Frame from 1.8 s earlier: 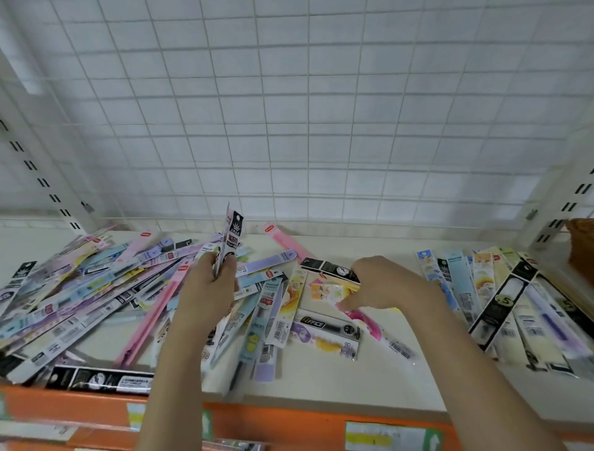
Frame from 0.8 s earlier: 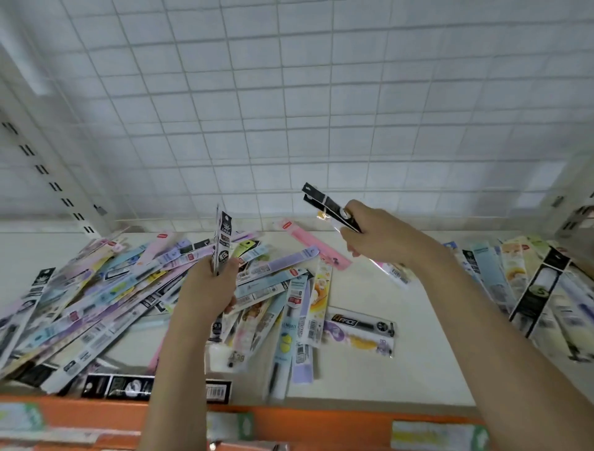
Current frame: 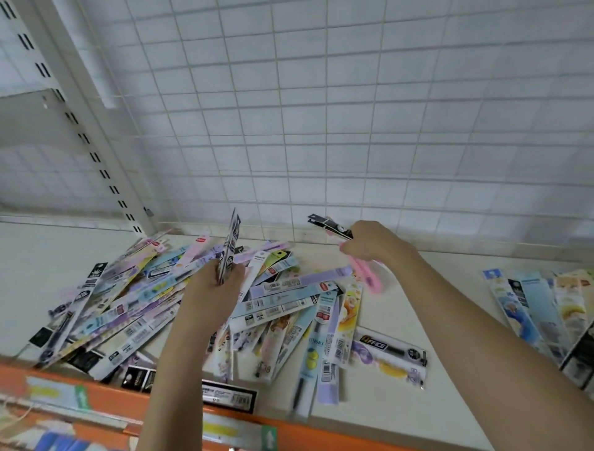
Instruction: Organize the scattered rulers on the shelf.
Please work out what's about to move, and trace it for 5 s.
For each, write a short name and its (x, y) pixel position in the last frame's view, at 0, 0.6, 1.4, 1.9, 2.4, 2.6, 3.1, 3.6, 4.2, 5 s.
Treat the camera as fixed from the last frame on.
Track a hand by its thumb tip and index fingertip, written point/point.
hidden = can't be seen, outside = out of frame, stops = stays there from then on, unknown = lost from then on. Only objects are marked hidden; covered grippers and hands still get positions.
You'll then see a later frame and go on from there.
bunch of black, white and pink packets: (228, 247) (353, 265) (354, 276) (351, 262) (340, 247) (320, 248) (236, 278) (265, 287) (276, 295) (283, 301)
bunch of long black packets: (340, 231) (450, 230) (444, 240) (539, 275) (491, 291) (543, 312) stops
bunch of yellow-topped purple and white packets: (390, 357) (390, 357) (390, 357) (390, 357) (390, 357) (390, 357) (381, 368) (399, 308) (408, 294) (365, 319)
lavender packet with barcode: (329, 363) (329, 363) (329, 363) (329, 363) (329, 363) (329, 363) (329, 363) (367, 337) (369, 362) (370, 391)
pink packet with red logo: (364, 270) (454, 240) hidden hidden hidden hidden hidden hidden hidden hidden
left hand: (240, 262)/(227, 285) (356, 285)/(343, 294) (342, 300)/(342, 318) (356, 279)/(350, 295) (342, 270)/(348, 266) (319, 267)/(328, 278) (246, 294)/(238, 316) (273, 304)/(262, 323) (282, 314)/(268, 335) (286, 329)/(275, 349)
right hand: (345, 245)/(356, 250) (436, 244)/(445, 243) (456, 274)/(468, 272) (558, 323)/(587, 298) (501, 308)/(529, 288) (436, 299)/(439, 282) (349, 359)/(358, 335) (420, 318)/(421, 315) (413, 307)/(430, 322) (380, 339)/(379, 327)

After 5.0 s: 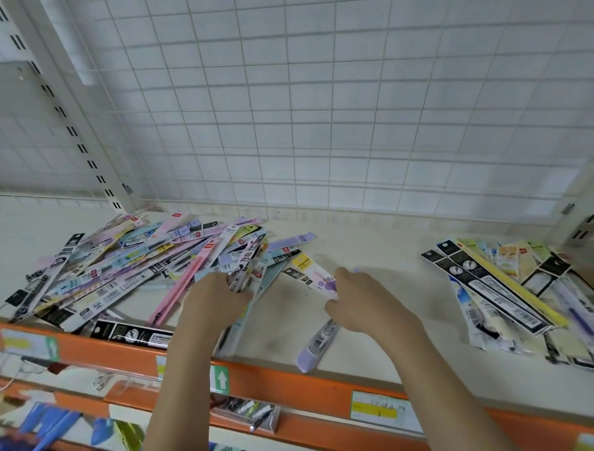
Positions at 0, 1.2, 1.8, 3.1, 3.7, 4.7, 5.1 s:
bunch of black, white and pink packets: (245, 262) (129, 204) (134, 217) (202, 239) (130, 209) (130, 203) (127, 197)
bunch of yellow-topped purple and white packets: (320, 280) (269, 246) (262, 248) (293, 237) (280, 246) (292, 260) (283, 264)
left hand: (247, 289)/(234, 304) (152, 218)/(144, 240) (166, 233)/(145, 250) (210, 260)/(193, 266) (147, 230)/(127, 240) (152, 224)/(145, 232) (155, 220)/(144, 228)
right hand: (333, 298)/(335, 289) (249, 246)/(270, 261) (247, 251)/(257, 269) (278, 245)/(279, 248) (259, 263)/(276, 267) (283, 281)/(289, 272) (274, 284)/(278, 274)

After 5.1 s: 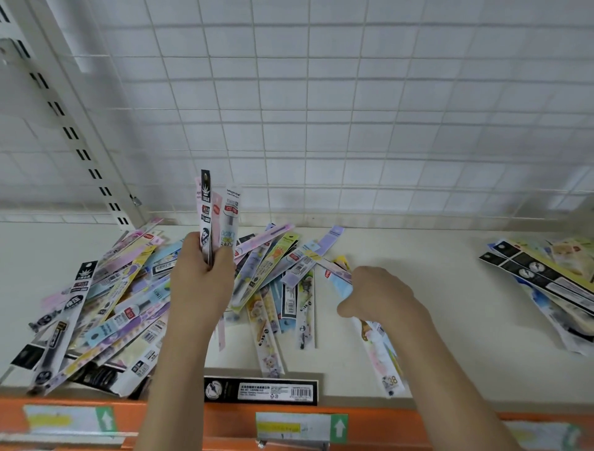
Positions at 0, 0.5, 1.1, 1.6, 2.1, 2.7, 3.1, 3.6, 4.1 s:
bunch of black, white and pink packets: (215, 228) (231, 226) (249, 217) (342, 248) (443, 261) (489, 283) (478, 295) (482, 293) (482, 293)
bunch of yellow-topped purple and white packets: (345, 279) (392, 213) (409, 219) (442, 214) (536, 239) (536, 253) (566, 268) stops
left hand: (223, 247)/(219, 259) (239, 246)/(245, 254) (286, 223)/(283, 234) (364, 274)/(361, 278) (475, 281)/(468, 277) (512, 280)/(493, 278) (464, 272)/(433, 253) (275, 262)/(266, 264) (173, 260)/(172, 264)
right hand: (349, 304)/(360, 294) (387, 235)/(392, 231) (405, 257)/(421, 260) (462, 245)/(475, 249) (571, 268)/(593, 258) (567, 270)/(591, 254) (520, 251)/(513, 244) (383, 262)/(379, 255) (292, 254)/(311, 258)

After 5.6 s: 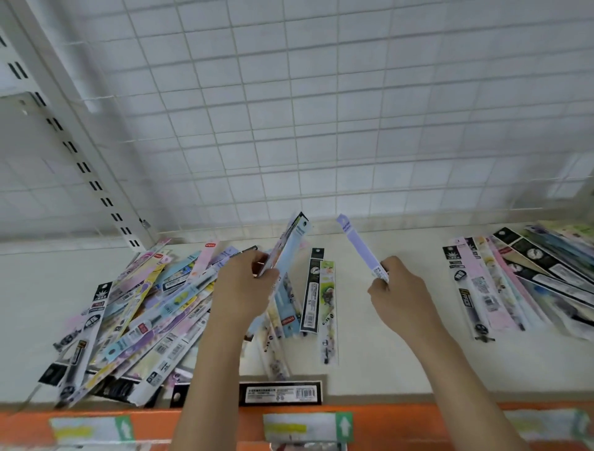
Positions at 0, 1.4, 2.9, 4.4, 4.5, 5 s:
bunch of blue, green and black packets: (281, 256) (224, 245) (213, 238) (282, 267) (279, 264) (259, 243)
bunch of lavender and black packets: (366, 253) (333, 262) (332, 251) (330, 266) stops
left hand: (273, 265)/(276, 266) (228, 252)/(235, 252) (216, 254)/(227, 266) (293, 294)/(266, 283) (289, 298)/(261, 289) (266, 270)/(265, 285)
right hand: (383, 282)/(380, 281) (344, 276)/(347, 280) (337, 271)/(351, 267) (331, 275)/(343, 285) stops

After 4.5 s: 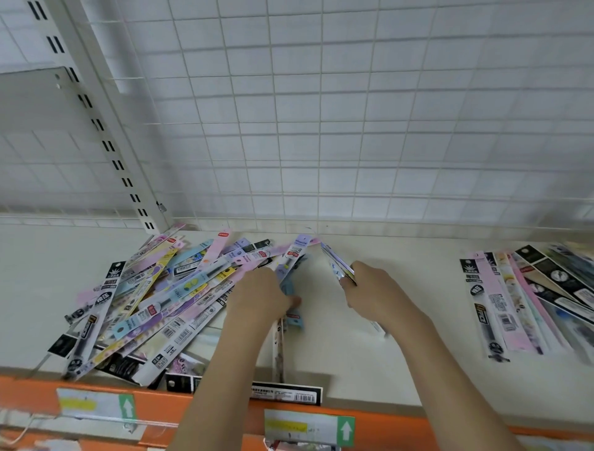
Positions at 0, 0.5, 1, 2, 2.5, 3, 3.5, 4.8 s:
bunch of blue, green and black packets: (290, 260) (273, 237) (260, 216) (225, 217) (300, 246) (294, 223) (240, 219) (243, 205)
bunch of lavender and black packets: (343, 266) (346, 266) (351, 251) (333, 252) (376, 234) (382, 242) (353, 253) (378, 219)
light blue packet with red logo: (293, 309) (293, 309) (293, 309) (293, 309) (294, 299) (308, 252) (259, 291) hidden
left hand: (299, 295)/(270, 283) (279, 264)/(276, 279) (267, 238)/(272, 238) (258, 236)/(248, 254) (306, 274)/(281, 275) (288, 258)/(293, 261) (258, 256)/(248, 251) (274, 220)/(263, 233)
right hand: (344, 276)/(354, 286) (346, 275)/(355, 288) (341, 264)/(355, 277) (340, 257)/(344, 257) (374, 244)/(379, 257) (378, 257)/(379, 268) (351, 266)/(360, 281) (368, 235)/(362, 255)

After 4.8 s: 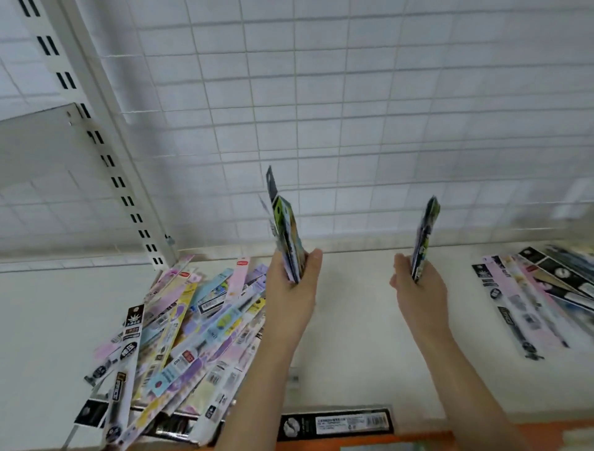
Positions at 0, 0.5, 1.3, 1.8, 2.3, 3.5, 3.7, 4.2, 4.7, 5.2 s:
bunch of blue, green and black packets: (286, 237) (328, 261) (383, 278) (489, 284) (498, 298) hidden hidden hidden hidden hidden
bunch of lavender and black packets: (424, 242) (448, 251) (538, 266) (546, 272) (546, 272) hidden hidden hidden hidden hidden
white packet with black leaf logo: (124, 372) (124, 372) (124, 372) (124, 372) (124, 372) (124, 372) (125, 366) (122, 362) (93, 328) (119, 317)
left hand: (318, 249)/(311, 264) (348, 280)/(336, 281) (399, 287)/(401, 294) (491, 284)/(495, 293) (476, 298)/(474, 304) (134, 337)/(140, 339) (116, 348)/(110, 349) (132, 360)/(106, 380) (83, 345)/(86, 349) (109, 336)/(102, 351)
right hand: (402, 255)/(397, 273) (418, 267)/(425, 273) (522, 271)/(545, 278) (564, 283)/(560, 285) (544, 285)/(539, 285) (275, 319)/(272, 322) (257, 328)/(255, 331) (242, 331)/(243, 338) (233, 332)/(220, 307) (230, 330)/(220, 322)

